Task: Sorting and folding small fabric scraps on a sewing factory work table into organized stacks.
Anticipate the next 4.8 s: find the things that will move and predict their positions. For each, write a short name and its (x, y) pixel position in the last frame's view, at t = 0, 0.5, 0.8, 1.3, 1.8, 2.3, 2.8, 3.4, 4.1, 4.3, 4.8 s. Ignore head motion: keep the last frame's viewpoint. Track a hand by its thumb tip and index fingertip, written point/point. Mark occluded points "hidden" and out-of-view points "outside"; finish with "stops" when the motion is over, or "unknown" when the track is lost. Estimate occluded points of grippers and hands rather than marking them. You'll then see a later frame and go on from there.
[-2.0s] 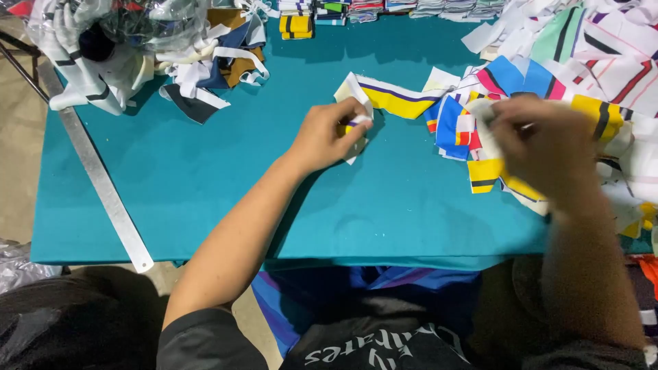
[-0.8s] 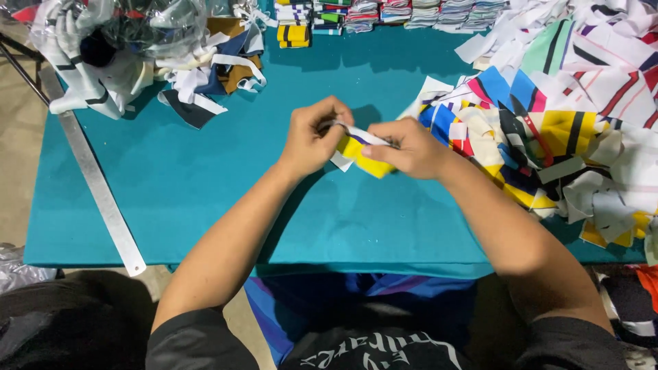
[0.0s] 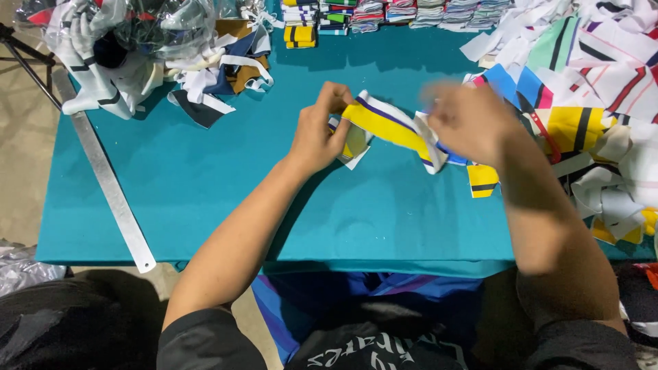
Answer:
yellow and white fabric strip with purple stripe: (389, 125) (364, 125) (373, 110) (372, 122) (371, 125) (362, 116) (380, 107) (361, 122) (357, 126) (358, 126) (371, 109)
left hand: (348, 115)/(353, 101) (352, 106)/(360, 106) (343, 100)/(351, 88) (334, 115)/(350, 115) (334, 108)/(353, 113) (318, 94)/(328, 91) (344, 109)/(349, 100) (329, 110)/(358, 112) (348, 104)/(351, 118) (345, 107)/(354, 113) (333, 85)/(328, 119)
right hand: (432, 121)/(431, 117) (367, 145)/(377, 145) (399, 110)/(396, 130) (411, 131)/(405, 140) (379, 108)/(384, 99) (363, 132)/(371, 127) (381, 118)/(379, 129) (362, 140)/(358, 146) (353, 126)/(358, 88) (350, 135)/(346, 127) (375, 93)/(372, 105)

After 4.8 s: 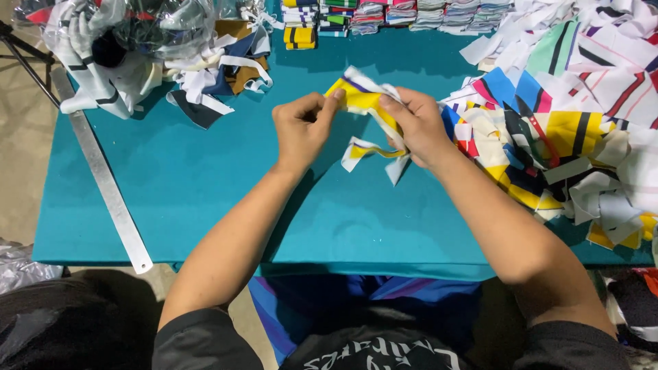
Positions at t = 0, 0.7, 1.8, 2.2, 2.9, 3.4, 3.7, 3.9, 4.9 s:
yellow and white fabric strip with purple stripe: (374, 111) (391, 145) (377, 140) (370, 132) (367, 133) (372, 129) (376, 129) (376, 129) (400, 130)
left hand: (337, 86)/(331, 121) (351, 113)/(362, 113) (355, 124)/(356, 121) (339, 121)/(352, 112) (354, 100)/(358, 87) unknown
right hand: (379, 94)/(375, 106) (418, 103)/(428, 71) (376, 126)/(374, 111) (375, 132)/(378, 124) (378, 124)/(375, 110) (381, 120)/(387, 110) (412, 107)/(373, 82) (357, 171)/(342, 133) (474, 86)/(480, 67)

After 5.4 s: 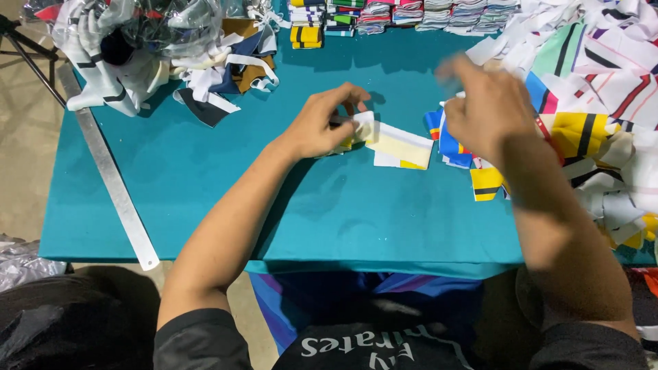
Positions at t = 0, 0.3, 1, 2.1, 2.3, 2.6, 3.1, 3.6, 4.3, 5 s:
yellow and white fabric strip with purple stripe: (378, 138) (377, 137) (374, 134) (384, 147) (383, 137) (359, 127) (358, 112) (364, 88) (364, 120) (365, 121)
left hand: (351, 125)/(365, 106) (360, 139)/(356, 116) (347, 130)/(346, 124) (366, 128)/(356, 133) (359, 123)/(348, 129) (337, 110)/(327, 120) (329, 97)/(321, 111) (327, 85)/(320, 101) (340, 108)/(332, 115) (335, 106)/(325, 110)
right hand: (455, 108)/(452, 99) (454, 77)/(442, 39) (448, 98)/(442, 99) (382, 130)/(376, 94) (384, 135)/(379, 138) (389, 118)/(389, 112) (388, 127)/(380, 119) (423, 88)/(404, 81) (396, 119)/(390, 107) (396, 114)/(390, 112)

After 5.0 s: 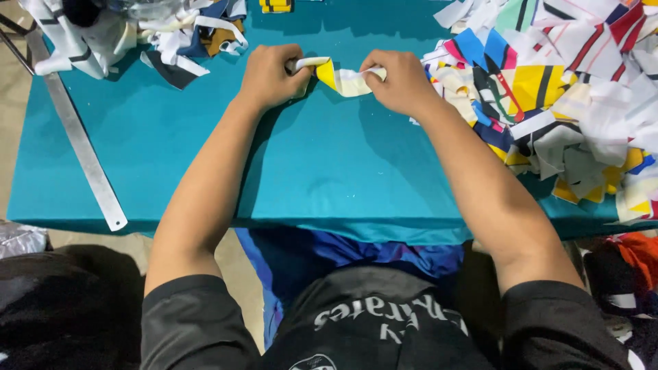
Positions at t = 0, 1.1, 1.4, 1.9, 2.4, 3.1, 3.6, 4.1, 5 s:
yellow and white fabric strip with purple stripe: (335, 78) (329, 101) (331, 102) (346, 100) (335, 114) (266, 183) (299, 168) (239, 127) (345, 129)
left hand: (308, 67)/(298, 71) (289, 105)/(276, 112) (286, 106)/(271, 113) (340, 133)/(345, 133) (337, 158)/(335, 153) (187, 112)/(177, 92) (286, 43)/(293, 39) (51, 4)/(86, 29) (368, 114)/(370, 111)
right hand: (368, 74)/(362, 72) (395, 91)/(394, 94) (389, 92)/(390, 96) (385, 100)/(387, 100) (404, 143)/(404, 141) (391, 162)/(383, 156) (408, 144)/(405, 155) (397, 149)/(396, 155) (373, 107)/(372, 115)

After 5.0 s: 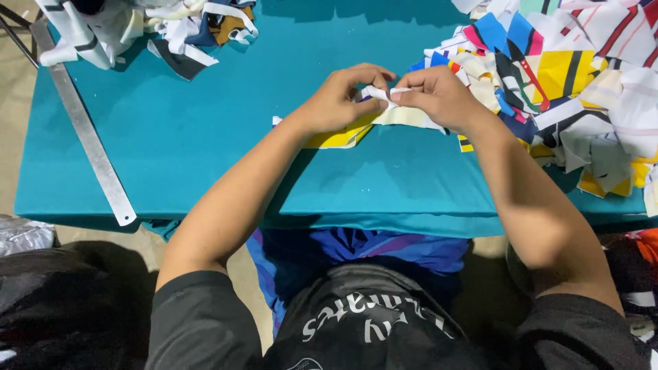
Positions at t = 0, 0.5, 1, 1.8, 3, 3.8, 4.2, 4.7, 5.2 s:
yellow and white fabric strip with purple stripe: (362, 118) (354, 111) (362, 120) (353, 125) (356, 128) (346, 128) (357, 117) (363, 103) (384, 69)
left hand: (387, 102)/(389, 99) (366, 97)/(362, 93) (389, 102)/(388, 102) (387, 95)/(378, 92) (395, 102)/(379, 74) (391, 97)/(381, 74) (388, 90)/(372, 86) (386, 86)/(376, 81) (361, 86)/(359, 83)
right hand: (391, 96)/(389, 104) (413, 105)/(410, 101) (414, 94)/(416, 94) (388, 106)/(386, 78) (388, 90)/(384, 93) (383, 82)/(383, 89) (389, 79)/(383, 85) (411, 51)/(407, 55) (476, 13)/(469, 26)

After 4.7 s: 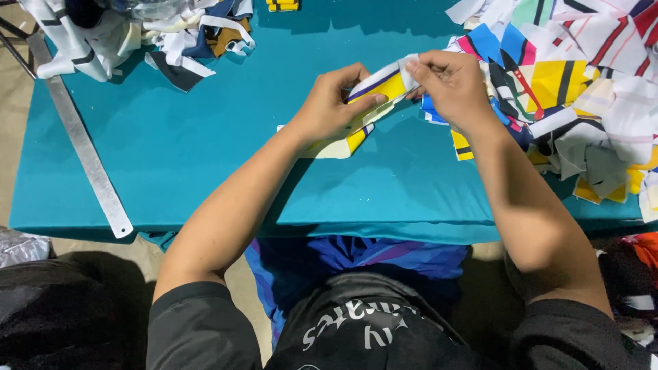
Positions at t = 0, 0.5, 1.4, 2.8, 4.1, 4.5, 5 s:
yellow and white fabric strip with purple stripe: (360, 115) (381, 81) (365, 71) (292, 89) (324, 77) (360, 88) (367, 84)
left hand: (383, 99)/(373, 94) (357, 99)/(356, 95) (301, 84)/(291, 80) (293, 78)/(296, 75) (298, 75)/(312, 62) (334, 91)/(350, 77) (355, 86)/(357, 83)
right hand: (407, 64)/(402, 68) (469, 26)/(463, 39) (445, 42)/(441, 43) (306, 75)/(301, 71) (323, 77)/(317, 71) (386, 75)/(378, 80) (396, 74)/(385, 77)

